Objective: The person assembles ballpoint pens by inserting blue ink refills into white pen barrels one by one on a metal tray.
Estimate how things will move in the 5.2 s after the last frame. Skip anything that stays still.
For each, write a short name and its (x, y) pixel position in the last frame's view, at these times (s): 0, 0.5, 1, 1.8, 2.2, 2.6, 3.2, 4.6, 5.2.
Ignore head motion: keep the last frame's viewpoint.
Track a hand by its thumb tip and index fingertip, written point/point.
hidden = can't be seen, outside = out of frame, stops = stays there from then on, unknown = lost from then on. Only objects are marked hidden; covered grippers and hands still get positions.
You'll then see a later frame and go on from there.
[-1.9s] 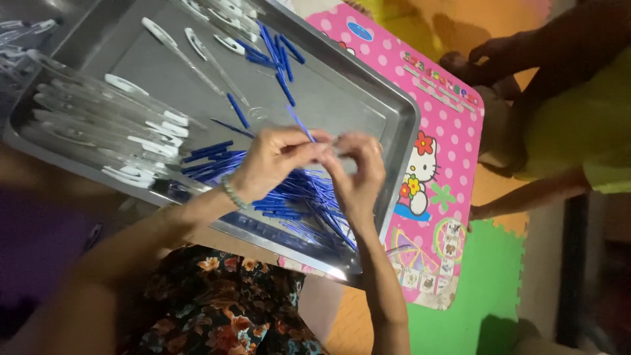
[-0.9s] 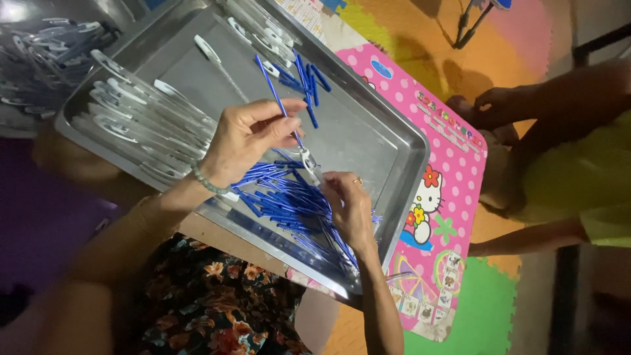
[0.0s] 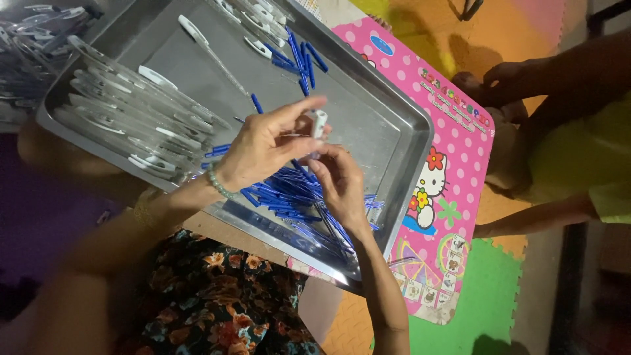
clear pen barrel with white clip: (317, 136) (279, 128) (325, 162) (333, 174) (328, 173) (332, 178) (336, 182) (213, 72) hidden
short blue pen plunger: (305, 89) (311, 107) (383, 153) (376, 164) (385, 167) (378, 170) (377, 177) (224, 46) hidden
left hand: (318, 144)/(325, 102) (289, 135)/(297, 118) (325, 161)/(339, 148) (334, 178)/(354, 159) (330, 179)/(346, 161) (333, 182)/(349, 165) (336, 186)/(350, 172) (210, 76)/(215, 80) (122, 36)/(130, 33)
right hand: (308, 161)/(309, 148) (317, 111)/(322, 113) (368, 157)/(373, 149) (379, 161)/(377, 151) (390, 161)/(392, 155) (374, 167)/(375, 158) (368, 174)/(368, 166) (383, 185)/(377, 174) (370, 204)/(370, 196)

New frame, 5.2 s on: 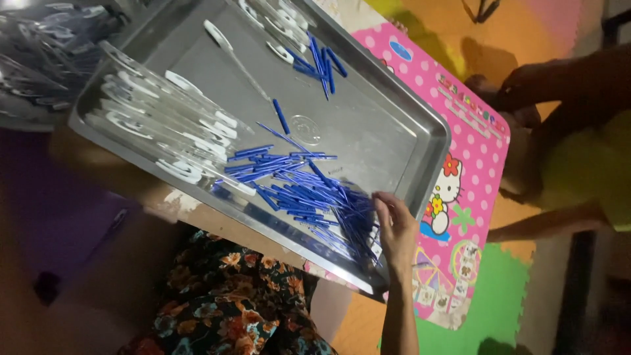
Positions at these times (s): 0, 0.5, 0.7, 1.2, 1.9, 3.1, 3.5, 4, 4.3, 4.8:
blue ink refill: hidden hidden hidden hidden (380, 184) (375, 181) (348, 153) outside outside (249, 7)
clear pen barrel with white clip: (237, 60) (237, 60) (237, 60) (237, 60) (237, 60) (237, 60) (237, 60) (231, 59) (269, 102) (289, 114)
left hand: (138, 28)/(146, 25) (281, 123)/(294, 119) (335, 167)/(338, 167) (332, 170)/(337, 173) (344, 175)/(353, 167) (345, 178)/(355, 174) (325, 169)/(333, 163) (202, 58)/(201, 47) (215, 42)/(213, 31) (270, 72)/(267, 63)
right hand: (378, 202)/(378, 194) (364, 207)/(365, 204) (373, 207)/(375, 197) (362, 194)/(359, 189) (448, 190)/(448, 192) (430, 178)/(437, 183) (376, 130)/(366, 138) (263, 86)/(262, 89) (292, 131)/(291, 125) (303, 143)/(306, 136)

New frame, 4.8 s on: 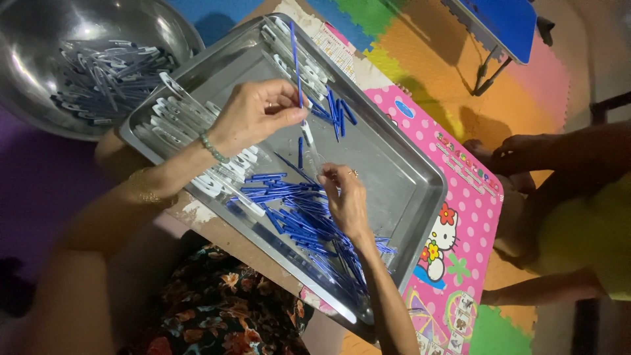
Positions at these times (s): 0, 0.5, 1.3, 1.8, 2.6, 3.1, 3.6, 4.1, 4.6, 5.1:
blue ink refill: (297, 67) (342, 89) (303, 135) (244, 133) (282, 175) hidden hidden hidden hidden hidden
clear pen barrel with white clip: (313, 150) (320, 154) (304, 121) (243, 109) (287, 159) (309, 169) (313, 179) (318, 188) (318, 199) (329, 202)
short blue pen plunger: hidden hidden hidden hidden hidden (339, 154) (336, 160) (360, 186) (367, 195) (379, 194)
left hand: (305, 115)/(304, 108) (329, 125)/(333, 116) (312, 113)/(322, 97) (243, 94)/(259, 69) (289, 145)/(304, 125) (316, 173)/(331, 156) (318, 186)/(334, 169) (325, 195)/(343, 180) (322, 203)/(346, 190) (335, 199)/(357, 194)
right hand: (319, 178)/(322, 172) (315, 178)/(318, 171) (304, 156)/(303, 145) (317, 130)/(320, 115) (303, 155)/(307, 153) (356, 186)/(355, 179) (333, 168)/(341, 164) (367, 196)/(364, 194) (366, 201)/(372, 193) (374, 192)/(381, 192)

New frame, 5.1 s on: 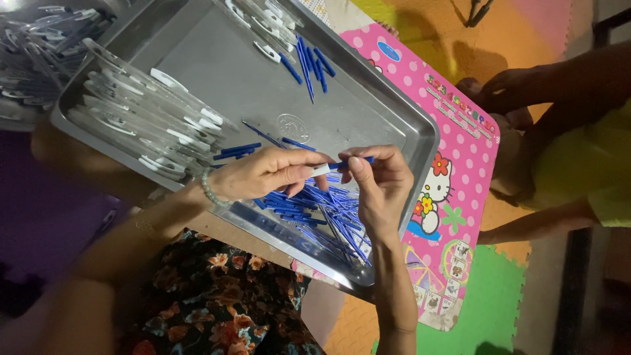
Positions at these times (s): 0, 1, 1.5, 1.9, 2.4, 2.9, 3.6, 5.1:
clear pen barrel with white clip: (299, 176) (310, 176) (308, 175) (311, 175) (298, 167) (306, 169) (316, 158) (315, 162)
short blue pen plunger: (350, 163) (358, 160) (354, 159) (358, 159) (338, 148) (348, 147) (358, 140) (356, 154)
left hand: (308, 168)/(334, 160) (321, 170)/(346, 163) (318, 169)/(345, 162) (322, 168)/(348, 163) (318, 150)/(340, 153) (331, 149)/(349, 159) (348, 142)/(357, 161) (335, 154)/(355, 151)
right hand: (352, 156)/(360, 155) (357, 152)/(368, 156) (358, 152)/(367, 154) (355, 152)/(367, 152) (344, 160)/(339, 144) (357, 137)/(349, 136) (373, 130)/(363, 128) (362, 142)/(354, 144)

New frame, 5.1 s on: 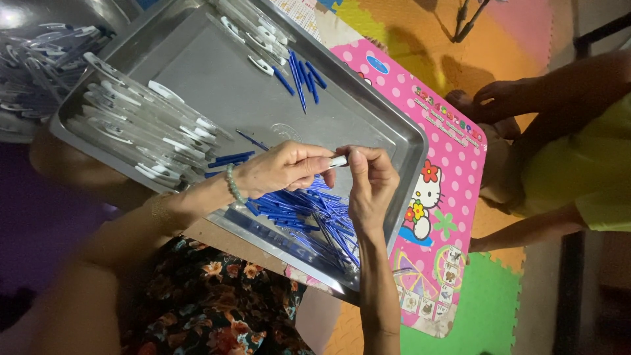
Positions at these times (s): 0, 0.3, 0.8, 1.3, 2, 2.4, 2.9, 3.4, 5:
clear pen barrel with white clip: (311, 169) (316, 169) (316, 176) (313, 177) (315, 176) (316, 178) (322, 178) (314, 179) hidden
left hand: (329, 161)/(349, 159) (331, 162)/(354, 158) (325, 174)/(344, 154) (324, 173)/(343, 163) (327, 165)/(343, 176) (336, 163)/(342, 186) (339, 166)/(352, 186) (322, 166)/(325, 194) unknown
right hand: (355, 149)/(348, 151) (373, 146)/(362, 152) (371, 145)/(366, 154) (349, 156)/(351, 163) (347, 161)/(344, 165) (356, 166)/(343, 170) (361, 163)/(355, 168) (355, 169)/(348, 165) (346, 182)/(348, 172)

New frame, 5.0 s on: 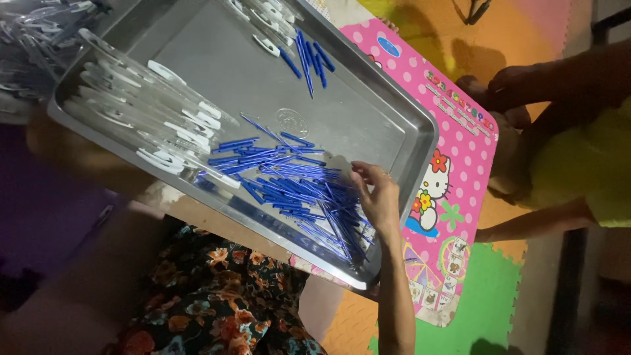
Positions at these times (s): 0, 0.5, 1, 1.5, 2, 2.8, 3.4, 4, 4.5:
blue ink refill: (305, 65) (305, 65) (313, 67) (344, 60) (332, 57) (340, 54) (335, 60) (310, 44) (259, 21)
right hand: (351, 174)/(354, 163) (316, 86)/(322, 73) (332, 106)/(331, 110) (328, 132)/(328, 134) (320, 142)/(326, 137) (338, 145)/(340, 142) (335, 145)/(336, 143) (341, 91)/(334, 95) (331, 113)/(335, 113)

